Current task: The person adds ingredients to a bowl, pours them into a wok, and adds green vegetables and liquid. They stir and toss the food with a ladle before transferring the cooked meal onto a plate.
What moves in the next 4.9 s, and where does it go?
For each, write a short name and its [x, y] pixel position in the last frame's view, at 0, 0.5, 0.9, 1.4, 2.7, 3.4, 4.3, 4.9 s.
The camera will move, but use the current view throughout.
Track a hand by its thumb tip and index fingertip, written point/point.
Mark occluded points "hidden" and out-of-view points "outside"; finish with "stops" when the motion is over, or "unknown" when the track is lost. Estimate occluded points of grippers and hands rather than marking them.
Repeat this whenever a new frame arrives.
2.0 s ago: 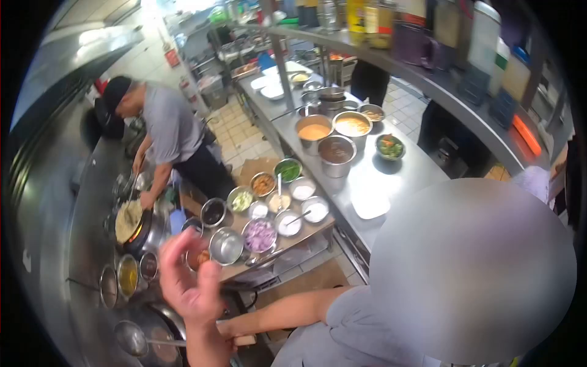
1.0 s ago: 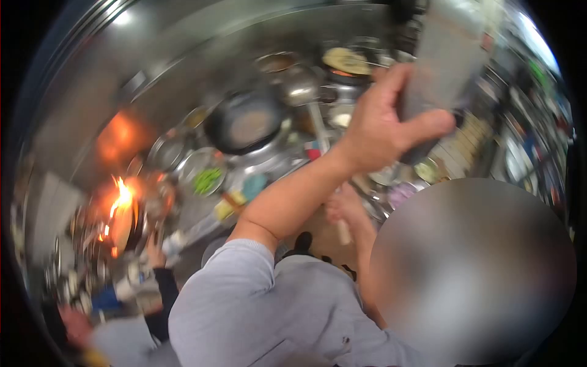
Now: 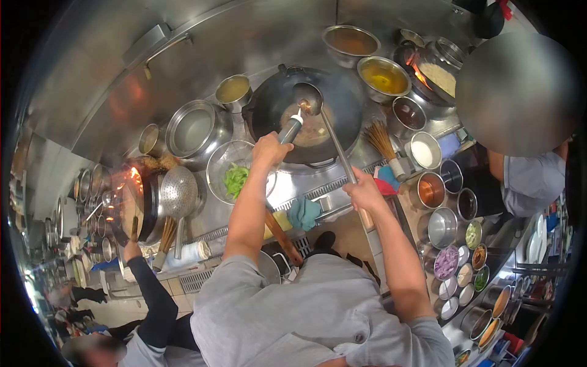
white-capped squeeze bottle: [289, 131] [314, 124] [540, 305] hidden hidden hidden hidden hidden
blue-capped squeeze bottle: hidden hidden hidden hidden [295, 169] [291, 140] [280, 155] [281, 135]
left hand: [291, 147]/[277, 142] [322, 150]/[307, 133] [516, 344]/[538, 311] unknown
right hand: [347, 188]/[344, 167] [349, 177]/[349, 161] [406, 276]/[412, 267] [406, 344]/[411, 338] [353, 180]/[358, 168] [355, 199]/[353, 193] [358, 175]/[362, 160] [352, 164]/[352, 147]

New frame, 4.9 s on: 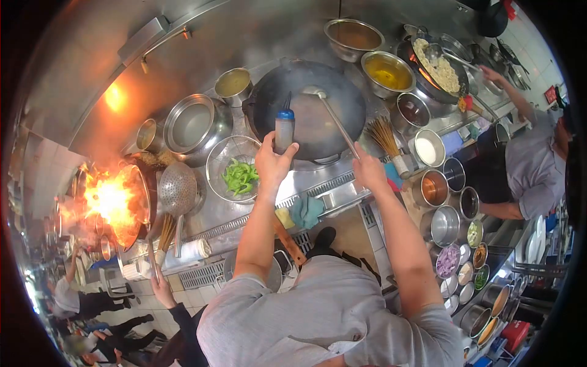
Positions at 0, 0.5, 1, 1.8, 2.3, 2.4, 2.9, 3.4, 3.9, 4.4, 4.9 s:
blue-capped squeeze bottle: [284, 131] [474, 212] hidden hidden hidden hidden hidden hidden hidden hidden hidden
long steel ladle: [341, 130] [348, 141] [355, 151] [355, 151] [346, 148] [344, 149] [358, 130] [366, 123] [350, 125] [360, 126] [363, 141]
mesh strainer with wooden handle: [237, 169] [237, 169] [237, 169] [237, 169] [238, 169] [238, 167] [257, 111] [245, 98] [232, 167] stops
sliced green peppers: [239, 176] [239, 176] [239, 176] [239, 176] [241, 175] [241, 174] [254, 120] [308, 122] stops
left hand: [295, 146]/[277, 135] [466, 222]/[468, 192] unknown
right hand: [357, 161]/[357, 144] [408, 243]/[415, 232] [409, 334]/[414, 329] [412, 226]/[418, 217] [366, 183]/[367, 165] [364, 180]/[365, 165] [384, 159]/[380, 143] [387, 154]/[386, 138] [380, 160]/[378, 141] [380, 160]/[381, 142] [393, 177]/[390, 160]

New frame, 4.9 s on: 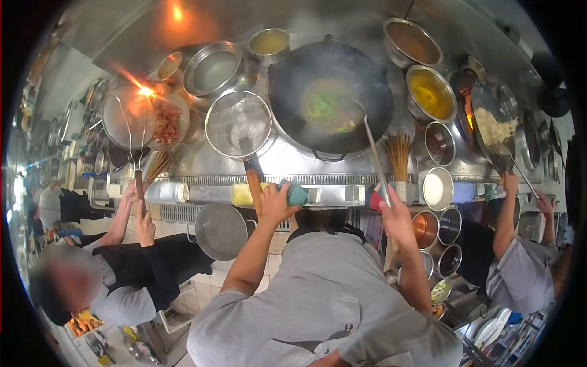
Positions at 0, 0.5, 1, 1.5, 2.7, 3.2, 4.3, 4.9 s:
long steel ladle: [373, 151] [368, 131] [379, 143] [363, 159] [268, 216] [251, 231] [352, 145] [364, 109]
teal cloth: [294, 194] [294, 193] [325, 163] [326, 176] [334, 150] [333, 150] [330, 161] [317, 171]
left hand: [298, 207]/[287, 183] [290, 188]/[306, 182] [323, 146]/[330, 154] [330, 170]/[329, 168] [329, 150]/[322, 155] [327, 150]/[320, 156] [330, 150]/[329, 151] [310, 158]/[310, 161]
right hand: [383, 204]/[390, 185] [377, 154]/[381, 136] [397, 204]/[403, 184] [387, 211]/[390, 190] [298, 243]/[281, 222] [250, 243]/[252, 239] [390, 194]/[380, 175] [362, 166]/[372, 140]

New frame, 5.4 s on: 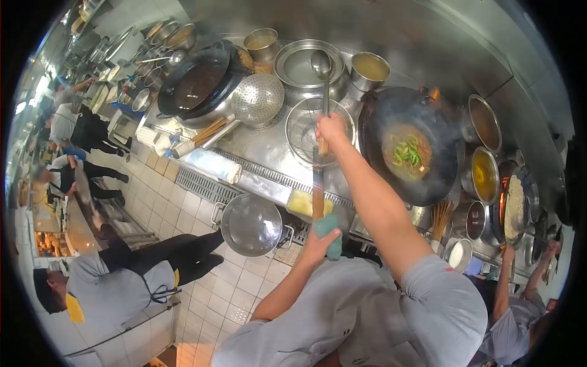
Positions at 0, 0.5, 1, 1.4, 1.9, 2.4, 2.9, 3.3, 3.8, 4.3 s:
long steel ladle: [326, 99] [362, 118] [458, 252] [455, 294] [449, 290] [447, 291] [445, 292] [445, 295] [445, 297] [453, 295]
teal cloth: [328, 235] [332, 230] [409, 277] [444, 269] [444, 270] [444, 271] [443, 270] [444, 270] [391, 225] [396, 206]
left hand: [337, 229]/[333, 221] [339, 232]/[338, 222] [412, 286]/[418, 261] [449, 274]/[450, 250] [449, 276]/[451, 251] [449, 276]/[450, 251] [447, 276]/[449, 251] [450, 275]/[452, 254] [392, 207]/[398, 219] [398, 187]/[401, 200]
right hand: [317, 114]/[318, 121] [352, 146]/[353, 142] [444, 293]/[455, 281] [435, 319]/[442, 314] [431, 311]/[437, 306] [430, 314]/[434, 309] [433, 309]/[433, 303] [436, 311]/[434, 305] [436, 313]/[434, 312] [440, 315]/[439, 310]

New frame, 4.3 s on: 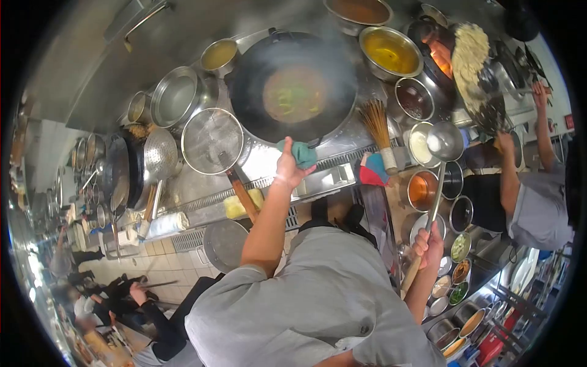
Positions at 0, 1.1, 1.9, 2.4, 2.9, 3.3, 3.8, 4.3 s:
long steel ladle: [437, 193] [347, 118] [341, 110] [342, 103] [345, 110] [349, 109] [354, 110] [366, 113]
sliced green peppers: [293, 99] [292, 117] [293, 107] [303, 114] [296, 110] [292, 85] [290, 88] [290, 83]
teal cloth: [301, 153] [318, 167] [314, 175] [312, 191] [318, 185] [324, 207] [323, 202] [316, 189]
large black wok: [293, 87] [297, 100] [296, 99] [295, 122] [299, 112] [301, 118] [305, 118] [302, 108]
left hand: [286, 137]/[304, 144] [318, 158]/[316, 157] [314, 165]/[312, 164] [308, 174]/[312, 172] [310, 172]/[316, 170] [322, 193]/[324, 188] [320, 184]/[323, 181] [316, 179]/[319, 175]
right hand: [437, 223]/[430, 219] [374, 148]/[361, 137] [367, 151]/[360, 135] [365, 140]/[361, 121] [367, 152]/[364, 133] [369, 147]/[365, 129] [373, 150]/[369, 133] [374, 158]/[371, 136]

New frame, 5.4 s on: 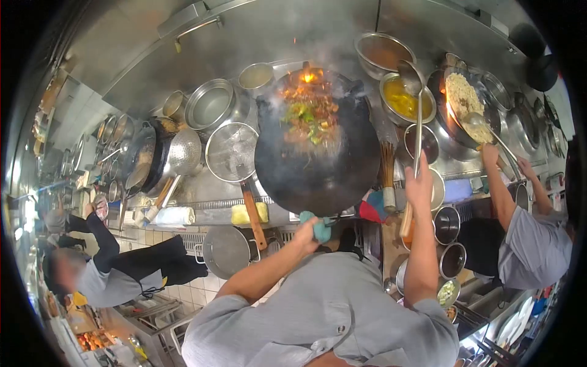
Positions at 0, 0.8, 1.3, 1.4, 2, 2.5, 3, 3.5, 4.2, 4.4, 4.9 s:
long steel ladle: [418, 133] [347, 154] [357, 160] [357, 160] [360, 163] [364, 165] [350, 194] [341, 178] [341, 186] [332, 164] [337, 166]
sliced green peppers: [306, 119] [304, 129] [308, 149] [306, 145] [302, 146] [303, 139] [301, 135] [299, 117] [301, 139] [302, 126] [306, 120]
teal cloth: [317, 227] [318, 202] [317, 189] [318, 188] [319, 187] [322, 200] [320, 210] [319, 223] [318, 191] [314, 206] [317, 191]
large black wok: [316, 147] [312, 140] [312, 142] [312, 132] [314, 135] [317, 139] [315, 146] [313, 149] [311, 137] [311, 136] [312, 131]
left hand: [320, 217]/[322, 211] [316, 192]/[321, 191] [313, 177]/[320, 180] [318, 178]/[322, 179] [320, 178]/[321, 176] [320, 190]/[327, 191] [321, 197]/[324, 198] [321, 213]/[323, 209] [318, 181]/[320, 181] [319, 199]/[325, 197] [316, 184]/[321, 181]
right hand: [410, 167]/[423, 148] [353, 195]/[359, 169] [362, 196]/[367, 171] [360, 197]/[366, 171] [367, 210]/[373, 184] [370, 213]/[377, 187] [373, 229]/[372, 202] [358, 214]/[357, 187] [364, 217]/[361, 190] [348, 198]/[347, 175] [354, 199]/[353, 175]

